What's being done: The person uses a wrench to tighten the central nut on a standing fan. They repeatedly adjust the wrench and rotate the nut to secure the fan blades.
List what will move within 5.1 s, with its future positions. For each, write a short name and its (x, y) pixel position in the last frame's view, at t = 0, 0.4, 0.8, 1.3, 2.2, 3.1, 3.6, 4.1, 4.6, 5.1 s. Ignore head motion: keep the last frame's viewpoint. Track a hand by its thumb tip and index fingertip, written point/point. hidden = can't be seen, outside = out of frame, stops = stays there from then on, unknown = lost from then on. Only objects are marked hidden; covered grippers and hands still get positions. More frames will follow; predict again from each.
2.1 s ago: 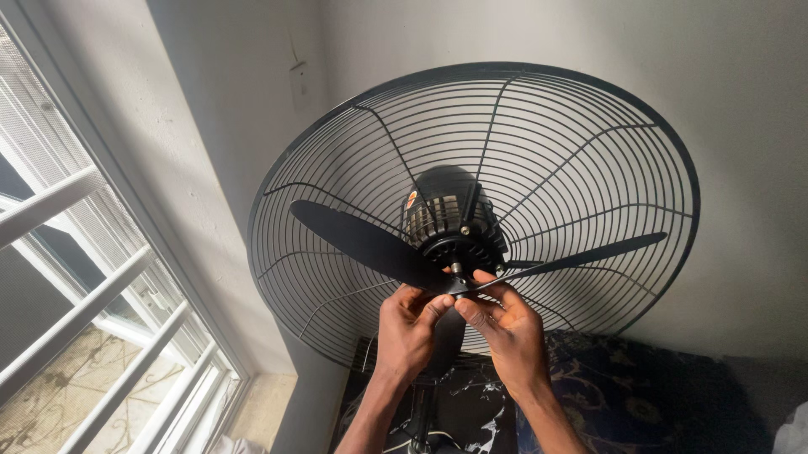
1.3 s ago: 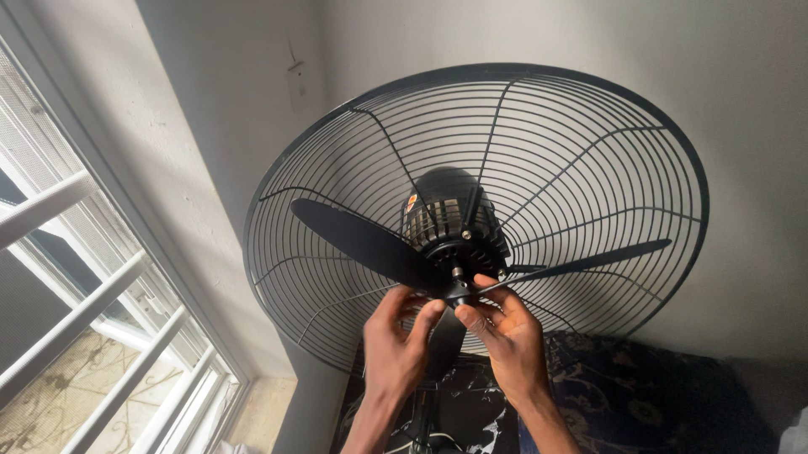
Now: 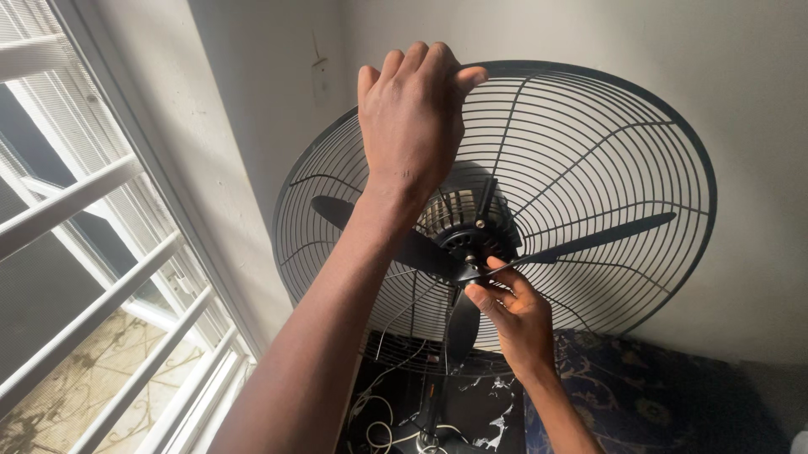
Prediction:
left hand: (486, 67)/(445, 88) (384, 226)/(365, 214) (463, 284)/(460, 269) (457, 281)/(454, 274) (450, 271)/(453, 283) (449, 270)/(447, 284) (442, 267)/(447, 288) (440, 262)/(447, 282) (444, 264)/(444, 288) (395, 283)/(406, 269)
right hand: (471, 291)/(489, 265) (473, 288)/(488, 261) (479, 288)/(490, 257) (483, 286)/(492, 260) (503, 273)/(495, 258) (508, 270)/(499, 257) (500, 269)/(495, 254) (501, 269)/(497, 256) (508, 272)/(502, 256) (541, 302)/(523, 303)

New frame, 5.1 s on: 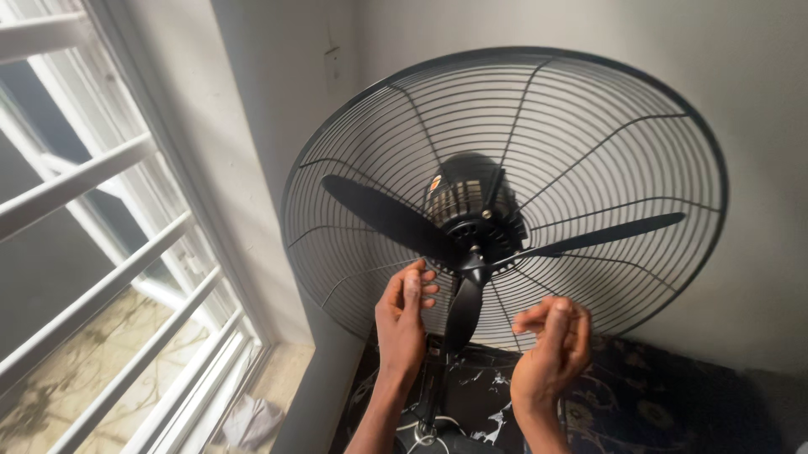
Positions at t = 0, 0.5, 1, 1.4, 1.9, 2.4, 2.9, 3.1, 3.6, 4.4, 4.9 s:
silver open-ended wrench: hidden outside outside outside (275, 441) (269, 452) (279, 436) (293, 437) outside (302, 386) (368, 286)
beige rag: (265, 422) (265, 422) (265, 422) (265, 422) (317, 346) (323, 360) stops
pale lavender cloth: (245, 417) (245, 417) (245, 417) (245, 417) (299, 379) (294, 388) stops
left hand: (414, 274)/(424, 261) (289, 396)/(310, 386) outside (275, 452)/outside (265, 452)/(264, 442) outside/(254, 449) outside/(276, 447) outside outside (303, 397)/(313, 395) (367, 296)/(385, 304)
right hand: (562, 304)/(543, 303) (359, 357)/(354, 367) (301, 447)/(303, 428) outside/(309, 411) (325, 364)/(334, 353) (268, 432)/(278, 419) (279, 420)/(284, 421) (308, 417)/(304, 420) (326, 421)/(321, 422) (318, 378)/(319, 375) (400, 304)/(393, 300)

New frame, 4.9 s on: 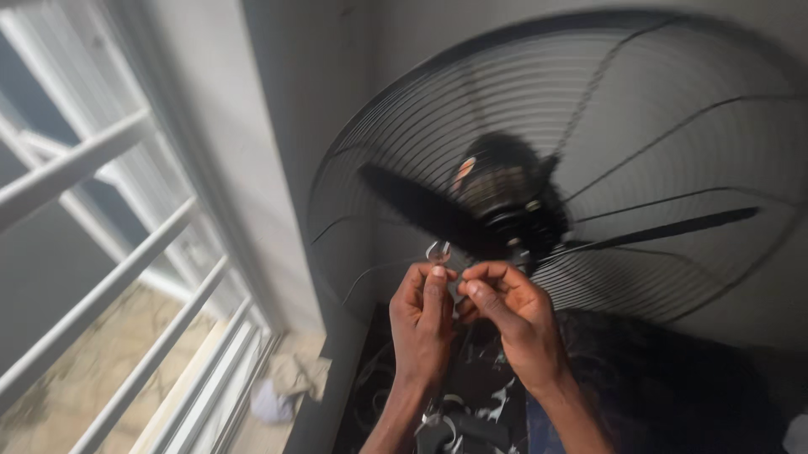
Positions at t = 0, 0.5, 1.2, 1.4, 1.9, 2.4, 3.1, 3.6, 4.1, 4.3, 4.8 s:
black three-blade fan propeller: (508, 250) (508, 250) (508, 250) (563, 230) (567, 213) (573, 215) (572, 222) stops
silver open-ended wrench: (438, 260) (524, 250) (580, 262) (563, 262) (549, 242) (560, 236) stops
small metal bolt: (460, 280) (541, 263) (622, 249) (619, 235) (618, 221) (617, 224) (614, 227) (613, 227) (611, 226) stops
left hand: (436, 271)/(453, 284) (509, 251)/(524, 266) (571, 243)/(570, 265) (562, 247)/(559, 253) (575, 225)/(563, 226) (581, 224)/(570, 233) (580, 225)/(571, 235) (579, 225)/(570, 237) stops
right hand: (475, 290)/(463, 280) (551, 259)/(541, 240) (618, 246)/(610, 223) (618, 234)/(612, 213) (614, 222)/(605, 204) (612, 228)/(605, 210) (611, 229)/(601, 213) (608, 228)/(599, 212) stops

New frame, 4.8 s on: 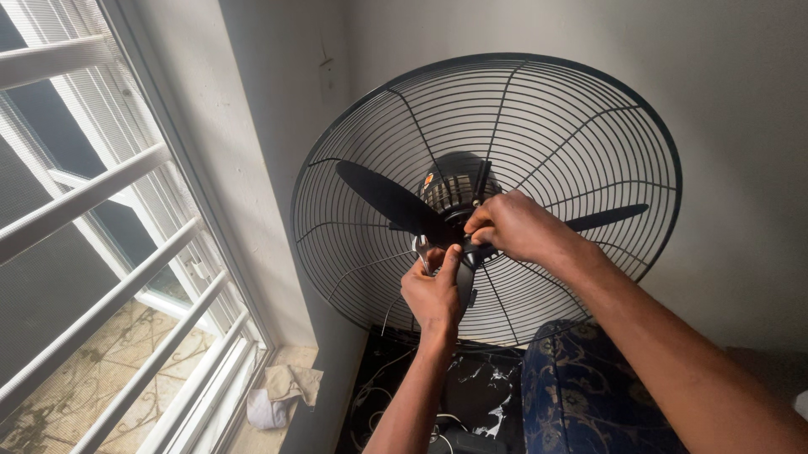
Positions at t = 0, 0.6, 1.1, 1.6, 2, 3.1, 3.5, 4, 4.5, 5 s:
silver open-ended wrench: (423, 255) (424, 255) (423, 256) (416, 257) (429, 266) (508, 275) (508, 264) (520, 257) (527, 252) (552, 223)
left hand: (454, 247)/(455, 262) (455, 247)/(456, 259) (456, 248)/(456, 260) (440, 252)/(440, 256) (437, 265)/(462, 253) (458, 249)/(467, 237) stops
right hand: (474, 240)/(471, 230) (466, 242)/(480, 237) (452, 241)/(486, 236) (482, 185)/(501, 211) (463, 295)/(446, 278) (514, 275)/(506, 263) (517, 267)/(504, 255) (529, 266)/(514, 247) (522, 266)/(517, 239) (549, 220)/(541, 217)

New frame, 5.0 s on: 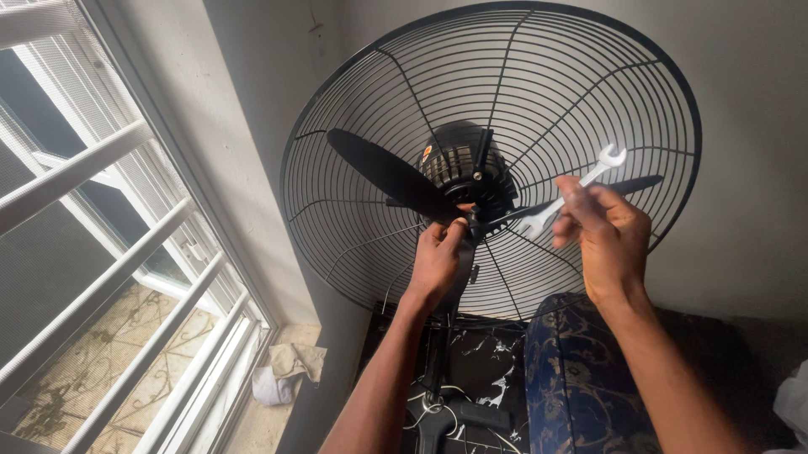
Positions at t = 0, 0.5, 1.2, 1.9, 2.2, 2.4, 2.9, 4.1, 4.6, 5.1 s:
silver open-ended wrench: (572, 192) (539, 209) (533, 209) (521, 217) (521, 233) (518, 231) (489, 249) (532, 218) (514, 224) (469, 245)
left hand: (461, 219)/(475, 209) (461, 222)/(475, 214) (464, 220)/(479, 214) (462, 221)/(476, 213) (463, 222)/(476, 216) (461, 220)/(476, 212) (460, 221)/(473, 214) (462, 219)/(472, 232) stops
right hand: (569, 188)/(559, 185) (565, 198)/(542, 202) (556, 197)/(546, 201) (550, 212)/(536, 215) (540, 228)/(529, 230) (539, 228)/(528, 227) (495, 243)/(487, 232) (545, 237)/(541, 228) (524, 232)/(517, 223) (474, 246)/(479, 233)

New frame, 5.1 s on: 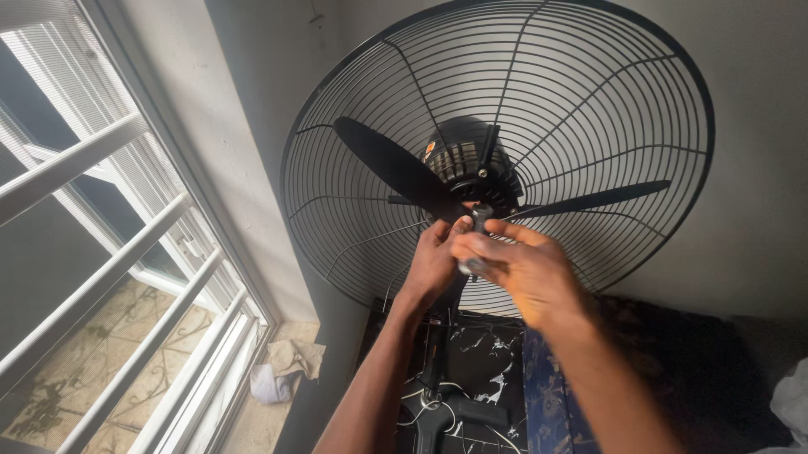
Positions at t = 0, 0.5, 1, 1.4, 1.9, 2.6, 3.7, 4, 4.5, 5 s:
silver open-ended wrench: (476, 240) (464, 251) (534, 214) (530, 218) (530, 217) (446, 225) (524, 221) (522, 219) (519, 218) (529, 221)
left hand: (463, 219)/(473, 230) (465, 221)/(477, 220) (468, 214)/(471, 235) (468, 215)/(471, 237) (469, 216)/(469, 239) (472, 236)/(475, 238) (471, 216)/(471, 242) stops
right hand: (482, 241)/(486, 228) (461, 254)/(466, 240) (551, 217)/(544, 215) (545, 215)/(534, 217) (557, 207)/(543, 211) (455, 217)/(454, 214) (538, 225)/(530, 224) (535, 217)/(534, 222) (530, 218)/(527, 222) (546, 216)/(556, 215)

